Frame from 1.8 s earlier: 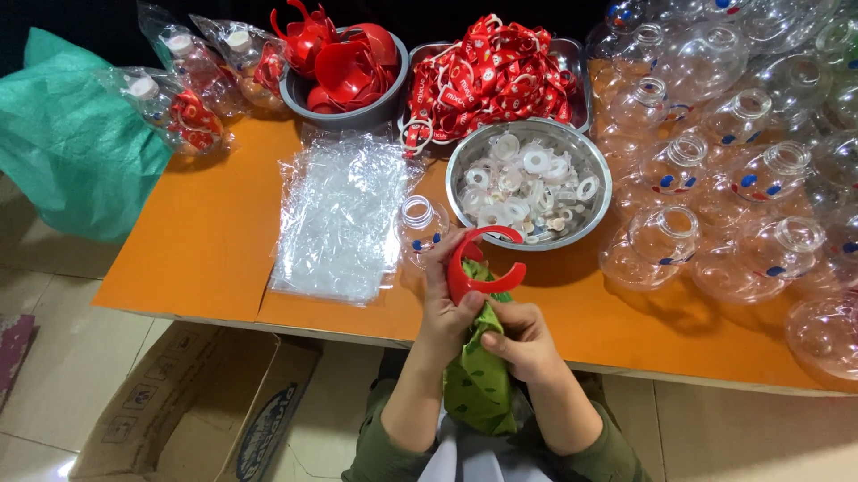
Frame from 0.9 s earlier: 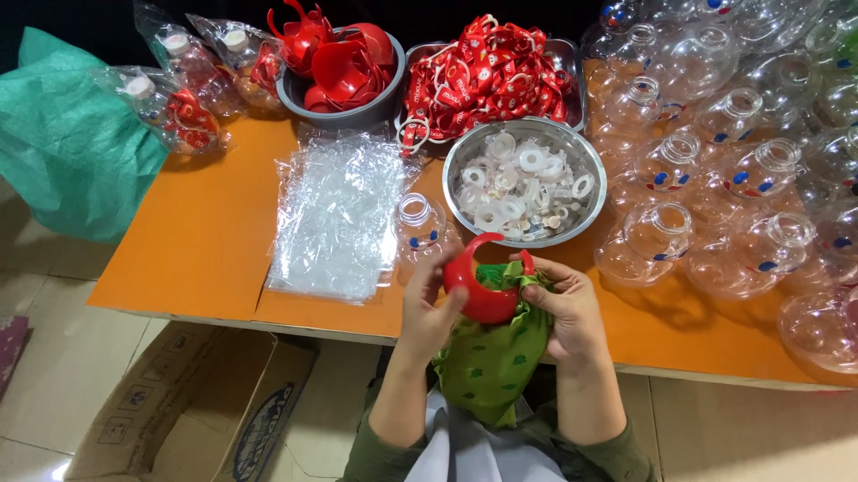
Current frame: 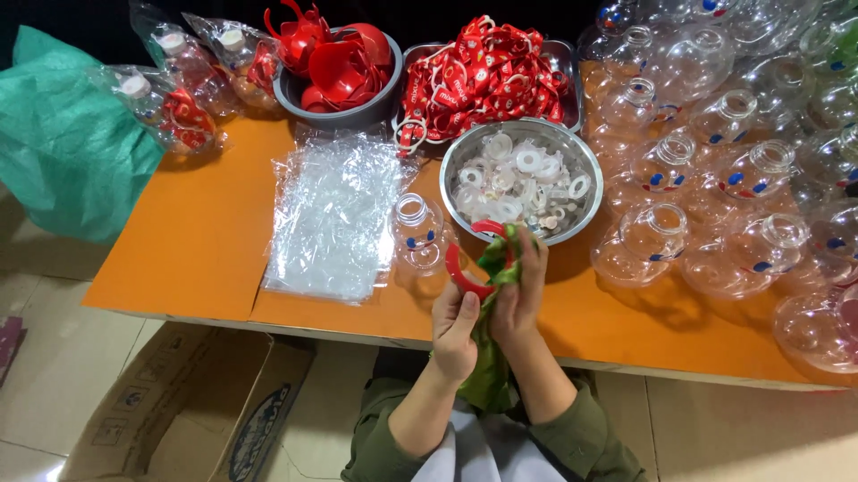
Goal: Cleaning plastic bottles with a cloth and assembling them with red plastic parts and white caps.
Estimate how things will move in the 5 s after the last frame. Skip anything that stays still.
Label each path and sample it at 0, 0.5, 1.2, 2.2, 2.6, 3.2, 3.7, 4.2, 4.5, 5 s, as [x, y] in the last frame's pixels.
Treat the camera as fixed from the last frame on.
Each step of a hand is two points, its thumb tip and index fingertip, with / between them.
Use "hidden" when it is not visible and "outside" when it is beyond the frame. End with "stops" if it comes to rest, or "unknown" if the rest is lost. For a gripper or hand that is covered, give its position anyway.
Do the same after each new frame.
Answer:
red plastic clip-on shell: [472, 270] [477, 266] [478, 270] [486, 260] [491, 267] [484, 264] [494, 272] [482, 275] [485, 290] [487, 249]
green patterned cloth: [491, 335] [494, 315] [487, 339] [491, 319] [510, 328] [495, 344] [515, 337] [488, 343] [499, 343] [479, 350]
left hand: [471, 285]/[489, 286] [466, 286]/[488, 281] [468, 284]/[490, 285] [449, 278]/[464, 280] [448, 273]/[467, 271] [438, 273]/[455, 271] [438, 278]/[452, 272] [461, 287]/[470, 299] [471, 294]/[472, 319] [469, 283]/[488, 292]
right hand: [507, 286]/[509, 233] [527, 247]/[512, 217] [524, 261]/[518, 251] [502, 287]/[560, 246] [555, 252]/[531, 258] [526, 273]/[528, 252] [584, 263]/[551, 269] [523, 281]/[519, 259] [533, 249]/[514, 301] [474, 312]/[486, 274]

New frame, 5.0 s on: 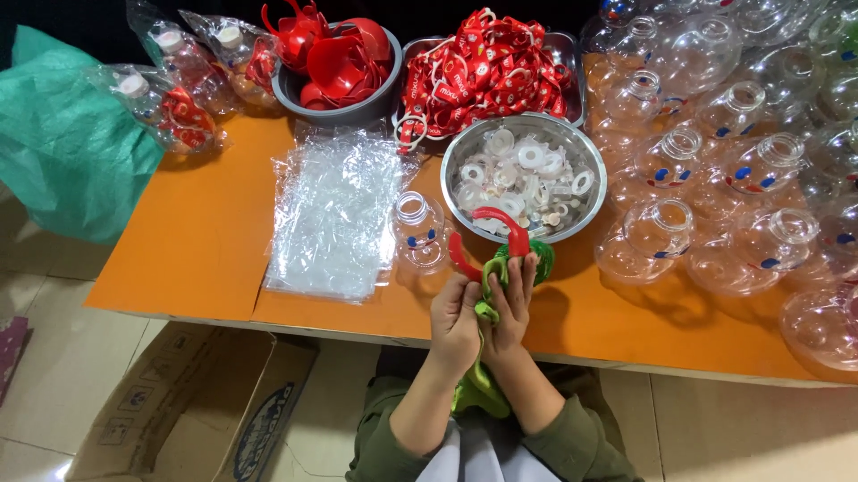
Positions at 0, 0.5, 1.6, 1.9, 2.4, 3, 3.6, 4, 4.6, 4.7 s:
red plastic clip-on shell: [491, 246] [507, 264] [502, 299] [472, 281] [486, 285] [458, 286] [503, 325] [494, 277] [475, 283] [472, 286]
green patterned cloth: [483, 348] [486, 359] [529, 357] [501, 350] [489, 363] [489, 364] [495, 380] [491, 357] [505, 339] [493, 339]
left hand: [472, 281]/[491, 291] [481, 330]/[508, 316] [473, 274]/[475, 259] [450, 273]/[444, 267] [473, 284]/[489, 260] [432, 293]/[448, 256] [482, 287]/[498, 288] [457, 259]/[475, 247] [435, 269]/[456, 251] [430, 271]/[454, 251]
right hand: [478, 310]/[490, 272] [504, 299]/[508, 293] [570, 258]/[527, 255] [489, 270]/[496, 247] [490, 264]/[490, 279] [530, 267]/[531, 269] [548, 271]/[548, 268] [535, 274]/[540, 251] [521, 269]/[534, 255] [532, 264]/[535, 248]

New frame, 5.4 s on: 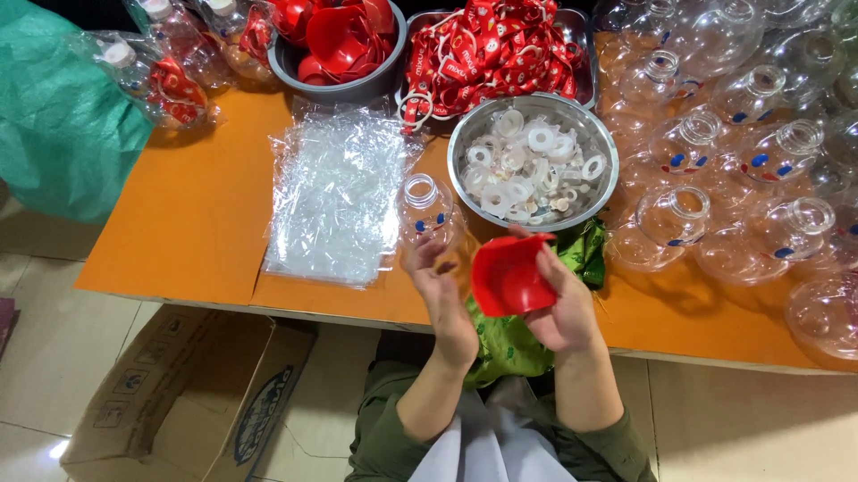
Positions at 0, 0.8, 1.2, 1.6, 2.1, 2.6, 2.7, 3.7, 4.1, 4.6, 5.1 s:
red plastic clip-on shell: [512, 276] [553, 248] [544, 255] [537, 251] [535, 260] [535, 274] [502, 305] [456, 313] [452, 301] [449, 296] [452, 293]
clear bottle with blue eyes: [429, 217] [436, 232] [444, 259] [445, 255] [443, 249] [443, 253] [443, 253] [443, 253] [439, 242] [445, 239] [446, 240]
left hand: [456, 268]/[429, 243] [458, 252]/[417, 198] [434, 299]/[433, 209] [475, 288]/[410, 221] [442, 265]/[432, 207] [424, 314]/[413, 278] [471, 342]/[485, 295] [438, 303]/[434, 309] [435, 270]/[428, 285] [429, 261]/[427, 279] [429, 260]/[428, 277]
right hand: [544, 252]/[520, 229] [607, 240]/[580, 218] [591, 244]/[567, 222] [575, 248]/[558, 225] [570, 256]/[555, 236] [545, 301]/[547, 267] [497, 335]/[502, 306] [475, 284]/[469, 292] [465, 265]/[468, 280] [460, 255]/[465, 265] [471, 246]/[472, 265]

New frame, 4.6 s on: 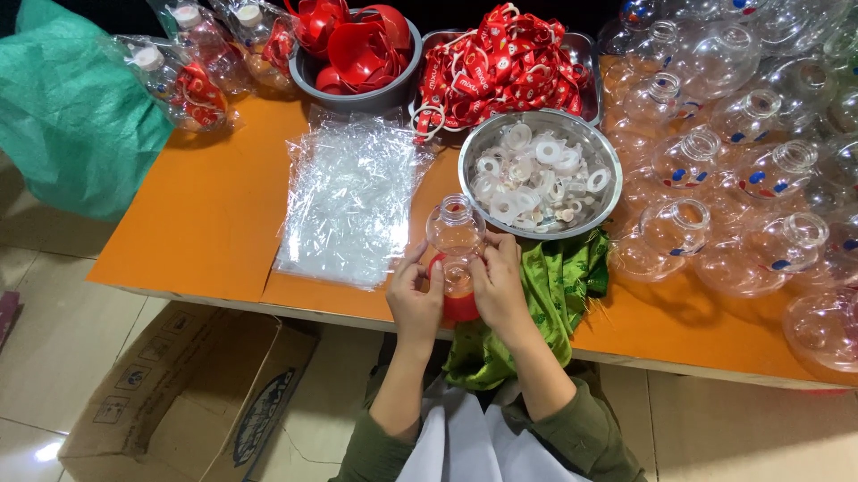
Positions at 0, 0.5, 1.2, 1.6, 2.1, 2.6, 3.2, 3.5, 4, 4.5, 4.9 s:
red plastic clip-on shell: [457, 297] [460, 295] [462, 299] [462, 297] [461, 297] [456, 299] [459, 302] [460, 301] [459, 286] [440, 261] [441, 246]
clear bottle with blue eyes: [456, 241] [457, 242] [459, 247] [458, 247] [456, 247] [453, 246] [456, 258] [458, 263] [458, 258] [442, 247] [445, 234]
left hand: [439, 263]/[436, 280] [439, 261]/[437, 279] [436, 266]/[437, 283] [435, 265]/[436, 284] [433, 260]/[432, 279] [428, 261]/[429, 278] [427, 263]/[432, 283] [426, 261]/[428, 285] [426, 263]/[426, 267] [438, 267]/[419, 229] [417, 240]/[410, 194]
right hand: [469, 259]/[472, 269] [479, 250]/[479, 269] [483, 251]/[483, 271] [485, 246]/[480, 267] [487, 242]/[479, 262] [487, 246]/[476, 264] [485, 247]/[475, 261] [487, 246]/[476, 262] [487, 239]/[480, 259] [503, 246]/[494, 234] [472, 269]/[493, 221]

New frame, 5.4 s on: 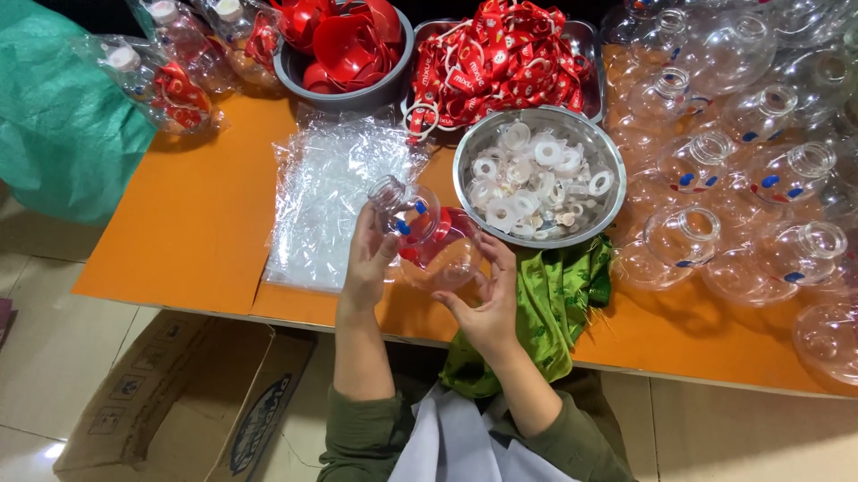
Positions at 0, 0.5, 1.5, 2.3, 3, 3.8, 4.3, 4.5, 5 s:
red plastic clip-on shell: [434, 238] [426, 236] [418, 230] [460, 213] [472, 223] [463, 223] [432, 221] [428, 218] [425, 239]
clear bottle with blue eyes: [426, 234] [424, 234] [420, 228] [460, 209] [472, 218] [462, 221] [432, 219] [428, 217] [425, 236]
left hand: [399, 238]/[394, 190] [419, 240]/[403, 187] [440, 272]/[373, 203] [488, 271]/[417, 219] [489, 286]/[430, 228] [479, 284]/[414, 231] [455, 267]/[393, 223] [444, 261]/[383, 220] [438, 274]/[385, 233]
right hand: [431, 293]/[483, 245] [415, 281]/[455, 240] [432, 279]/[457, 220] [485, 261]/[502, 198] [528, 217]/[488, 198] [510, 220]/[478, 200] [485, 230]/[482, 201] [444, 252]/[459, 215] [439, 272]/[449, 229]

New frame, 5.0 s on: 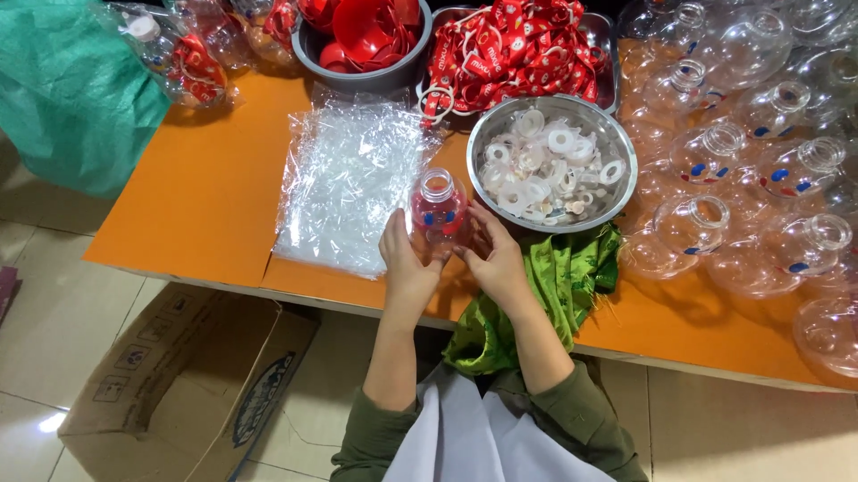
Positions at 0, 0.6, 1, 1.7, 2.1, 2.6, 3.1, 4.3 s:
green patterned cloth: [543, 295] [543, 295] [543, 295] [543, 295] [543, 295] [543, 295] [543, 295] [565, 274]
translucent white cap: hidden hidden hidden hidden [536, 175] [546, 184] [533, 199] [537, 198]
left hand: [451, 251]/[400, 209] [474, 242]/[472, 221] [539, 195]/[528, 168] [536, 196]/[525, 178] [547, 190]/[531, 174] [555, 202]/[551, 153] [553, 221]/[528, 168] [521, 203]/[538, 185]
right hand: [452, 249]/[463, 207] [514, 225]/[510, 209] [573, 160]/[565, 146] [534, 162]/[527, 138] [543, 153]/[547, 123] [546, 190]/[556, 156] [555, 249]/[559, 250] [544, 223]/[529, 222]

